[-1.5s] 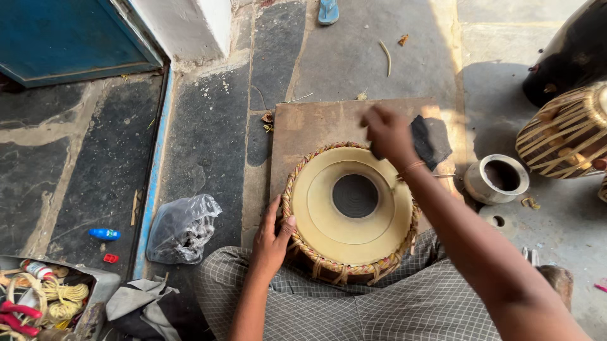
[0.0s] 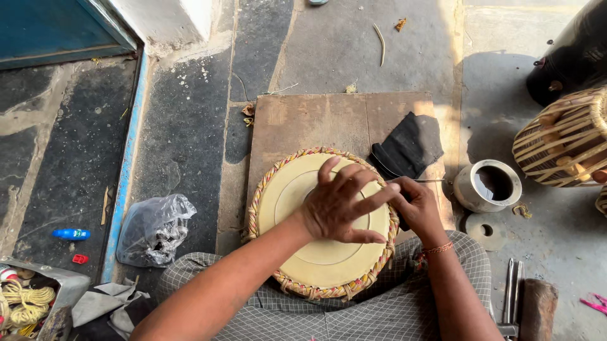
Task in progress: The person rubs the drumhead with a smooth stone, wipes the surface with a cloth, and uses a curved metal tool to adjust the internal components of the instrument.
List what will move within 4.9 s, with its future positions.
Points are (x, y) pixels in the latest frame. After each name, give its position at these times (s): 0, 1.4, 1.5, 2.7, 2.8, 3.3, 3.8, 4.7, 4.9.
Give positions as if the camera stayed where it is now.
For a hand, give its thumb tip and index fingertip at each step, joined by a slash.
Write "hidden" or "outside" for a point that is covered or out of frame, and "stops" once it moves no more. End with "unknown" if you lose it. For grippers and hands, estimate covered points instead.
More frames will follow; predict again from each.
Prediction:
tabla drum with cream head and braided rim: (322, 222) (326, 224) (324, 227) (318, 209) (321, 214) (320, 213) (319, 210) (327, 221) (324, 215)
smooth black stone: hidden hidden hidden (467, 293) (426, 276) (409, 279) (403, 267) (423, 296) (408, 292)
left hand: (389, 244)/(393, 184) (369, 212)/(371, 183) (364, 227)/(363, 190) (364, 286)/(354, 236) (362, 291)/(350, 235) (367, 304)/(345, 251) (358, 295)/(326, 247) (320, 303)/(292, 234) (364, 311)/(342, 255)
right hand: (390, 188)/(388, 184) (390, 188)/(387, 189) (389, 192)/(387, 193) (456, 305)/(472, 275) (405, 261)/(418, 248) (401, 286)/(410, 248) (393, 272)/(403, 242) (415, 299)/(420, 269) (400, 296)/(404, 265)

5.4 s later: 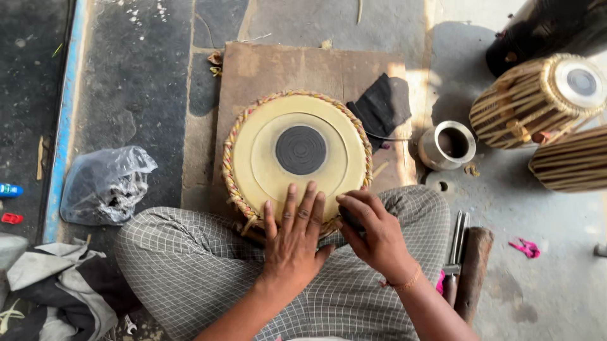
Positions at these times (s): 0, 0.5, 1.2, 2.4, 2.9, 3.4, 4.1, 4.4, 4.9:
tabla drum with cream head and braided rim: (297, 163) (297, 162) (301, 154) (303, 160) (303, 164) (307, 159) stops
smooth black stone: (352, 216) (386, 188) (427, 231) (383, 231) (359, 217) (386, 218) (384, 202) (451, 240) (373, 201)
left hand: (333, 250)/(318, 194) (343, 255)/(315, 204) (350, 231)/(337, 188) (345, 236)/(342, 189) (344, 239)/(334, 184) (310, 240)/(288, 186) (361, 235)/(338, 181) (350, 233)/(346, 182) (348, 244)/(345, 191)
right hand: (344, 220)/(346, 196) (380, 188)/(390, 165) (426, 242)/(435, 203) (379, 235)/(381, 208) (347, 220)/(351, 196) (381, 219)/(385, 196) (378, 203)/(382, 178) (450, 262)/(469, 226) (368, 200)/(371, 178)

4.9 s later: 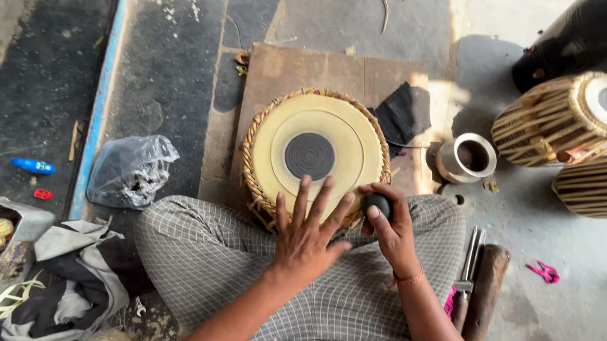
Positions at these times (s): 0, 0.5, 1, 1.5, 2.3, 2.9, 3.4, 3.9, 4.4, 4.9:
tabla drum with cream head and braided rim: (316, 161) (312, 162) (308, 160) (309, 164) (312, 157) (309, 159) (306, 164) (305, 169) stops
smooth black stone: (377, 207) (375, 203) (367, 207) (381, 194) (375, 223) (384, 183) (385, 189) (368, 217) (382, 207) (382, 202)
left hand: (349, 248)/(350, 194) (351, 238)/(350, 187) (338, 237)/(332, 182) (305, 230)/(272, 185) (335, 226)/(334, 180) (303, 231)/(261, 177) (344, 247)/(344, 199) (334, 250)/(331, 198) (306, 229)/(268, 180) (326, 225)/(350, 192)
right hand: (371, 205)/(376, 183) (371, 205)/(371, 183) (356, 211)/(364, 189) (373, 198)/(378, 176) (365, 230)/(384, 208) (372, 188)/(378, 168) (370, 196)/(379, 172) (356, 212)/(362, 191) (371, 212)/(380, 189) (369, 205)/(378, 181)

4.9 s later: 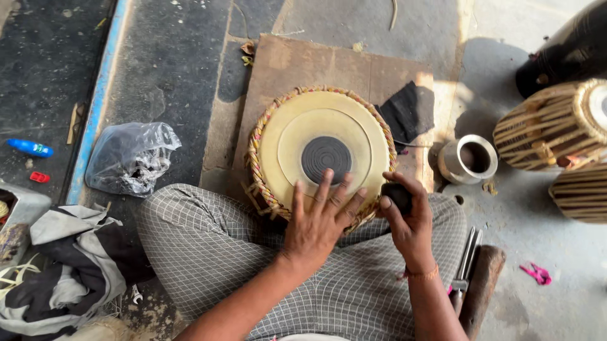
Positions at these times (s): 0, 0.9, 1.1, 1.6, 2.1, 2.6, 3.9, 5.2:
tabla drum with cream head and braided rim: (322, 159) (323, 153) (317, 148) (321, 151) (328, 162) (340, 162) (327, 165) (327, 176)
smooth black stone: (396, 198) (408, 205) (417, 204) (398, 207) (427, 161) (424, 162) (410, 152) (381, 110)
left hand: (336, 216)/(364, 185) (341, 231)/(328, 173) (327, 229)/(299, 171) (317, 230)/(319, 171) (341, 241)/(328, 175) (351, 191)/(351, 131) (362, 177)/(371, 139) (353, 196)/(371, 160)
right hand: (383, 200)/(394, 176) (405, 209)/(416, 182) (416, 205)/(425, 180) (402, 205)/(404, 181) (438, 157)/(441, 144) (431, 163)/(437, 145) (411, 156)/(418, 140) (375, 113)/(382, 92)

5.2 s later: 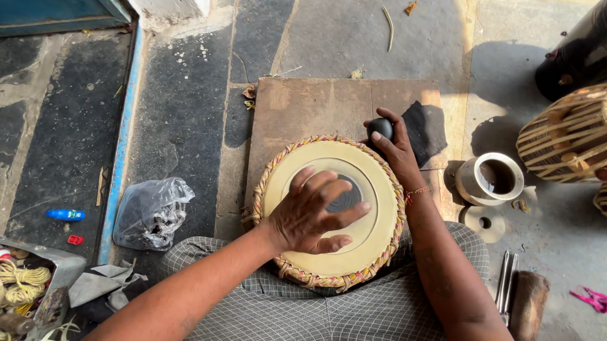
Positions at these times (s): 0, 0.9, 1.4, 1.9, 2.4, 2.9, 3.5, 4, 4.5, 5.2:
tabla drum with cream head and braided rim: (328, 212) (329, 205) (326, 203) (330, 204) (333, 204) (326, 206) (329, 206) (324, 213) (324, 216) (322, 226)
smooth black stone: (380, 131) (377, 123) (377, 121) (378, 124) (381, 123) (376, 124) (378, 123) (406, 143) (316, 255) hidden
left hand: (352, 237)/(365, 198) (380, 206)/(379, 162) (354, 164)/(359, 162) (362, 163)/(368, 163) (356, 212)/(361, 179) (378, 208)/(382, 172) (348, 267)/(332, 205) (348, 275)/(326, 211) (289, 232)/(326, 227) (331, 181)/(332, 178)
right hand: (373, 136)/(378, 112) (370, 128)/(375, 104) (371, 129)/(378, 105) (371, 130)/(377, 106) (373, 129)/(380, 105) (370, 128)/(377, 104) (371, 129)/(379, 105) (419, 122)/(403, 118) (374, 317)/(346, 230) (374, 226)/(386, 192)

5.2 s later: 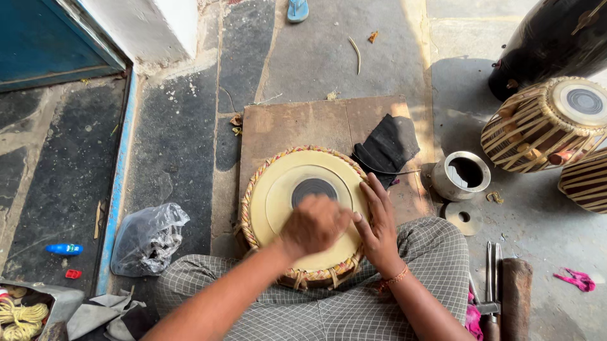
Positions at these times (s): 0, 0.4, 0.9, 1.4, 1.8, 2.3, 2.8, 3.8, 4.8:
tabla drum with cream head and braided rim: (306, 216) (302, 193) (305, 182) (305, 183) (307, 186) (306, 186) (305, 190) (305, 192) (305, 196)
left hand: (314, 177)/(316, 174) (301, 140)/(305, 135) (314, 152)/(317, 146) (304, 128)/(301, 128) (310, 133)/(306, 131) (350, 165)/(339, 157) (341, 132)/(327, 126) (346, 132)/(335, 134) (355, 160)/(337, 149)
right hand: (353, 212)/(362, 181) (353, 175)/(358, 149) (351, 167)/(350, 139) (354, 174)/(352, 146) (354, 172)/(352, 145) (362, 177)/(360, 149) (356, 175)/(357, 145) (350, 176)/(356, 145) (358, 176)/(362, 148)

